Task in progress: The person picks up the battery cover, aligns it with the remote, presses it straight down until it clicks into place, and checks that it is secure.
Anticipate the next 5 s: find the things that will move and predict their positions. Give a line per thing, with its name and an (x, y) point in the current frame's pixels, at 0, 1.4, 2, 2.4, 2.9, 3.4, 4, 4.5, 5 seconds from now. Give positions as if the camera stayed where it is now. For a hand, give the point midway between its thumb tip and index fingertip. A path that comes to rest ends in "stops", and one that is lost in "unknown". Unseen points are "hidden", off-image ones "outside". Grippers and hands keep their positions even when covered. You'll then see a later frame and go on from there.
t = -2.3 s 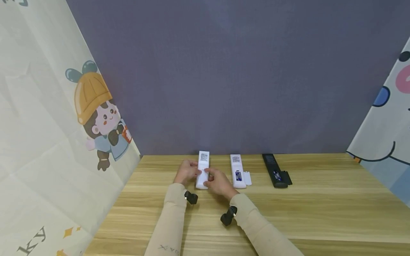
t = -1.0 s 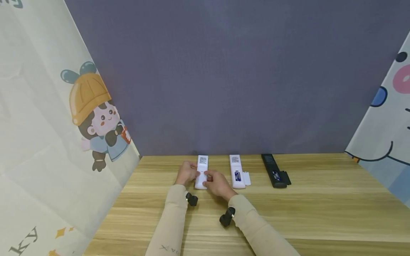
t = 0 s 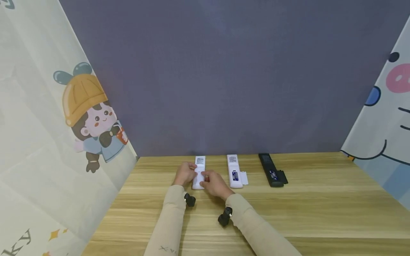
left hand: (197, 173) (202, 164) (214, 166) (222, 170) (231, 173) (234, 170) (235, 170) (236, 172) (233, 172)
right hand: (202, 179) (211, 175) (235, 168) (244, 174) (248, 178) (250, 179) (249, 179) (248, 182) (248, 182)

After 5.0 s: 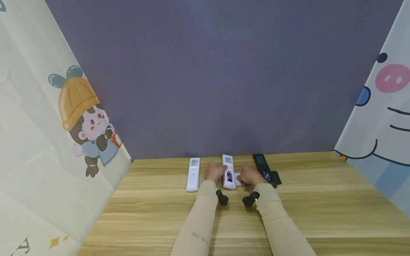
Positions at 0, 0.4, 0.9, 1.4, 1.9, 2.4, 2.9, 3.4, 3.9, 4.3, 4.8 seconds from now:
white remote control: (229, 172) (228, 172) (227, 171) (229, 168) (229, 168) (227, 167) (226, 166) (226, 167) (227, 166) (227, 166) (235, 165)
white battery cover: (238, 179) (238, 179) (237, 179) (239, 176) (240, 174) (239, 171) (238, 170) (237, 168) (237, 168) (234, 167) (240, 168)
left hand: (227, 171) (227, 169) (227, 169) (227, 166) (226, 165) (226, 164) (225, 164) (225, 163) (225, 163) (225, 163) (232, 162)
right hand: (242, 180) (242, 180) (241, 179) (242, 175) (243, 174) (242, 170) (243, 168) (241, 166) (241, 165) (239, 165) (243, 165)

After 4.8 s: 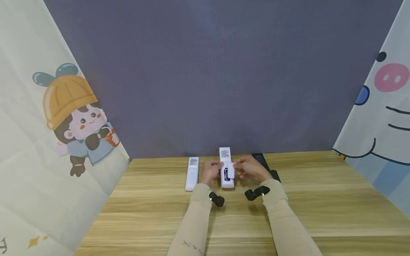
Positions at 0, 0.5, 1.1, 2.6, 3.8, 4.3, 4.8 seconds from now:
white remote control: (226, 168) (227, 168) (224, 169) (218, 185) (218, 185) (220, 181) (220, 181)
white battery cover: (231, 171) (230, 171) (224, 175) (217, 193) (218, 193) (220, 189) (220, 188)
left hand: (224, 164) (225, 163) (222, 165) (217, 181) (217, 180) (219, 176) (219, 176)
right hand: (235, 167) (234, 168) (229, 171) (222, 190) (223, 190) (225, 186) (226, 185)

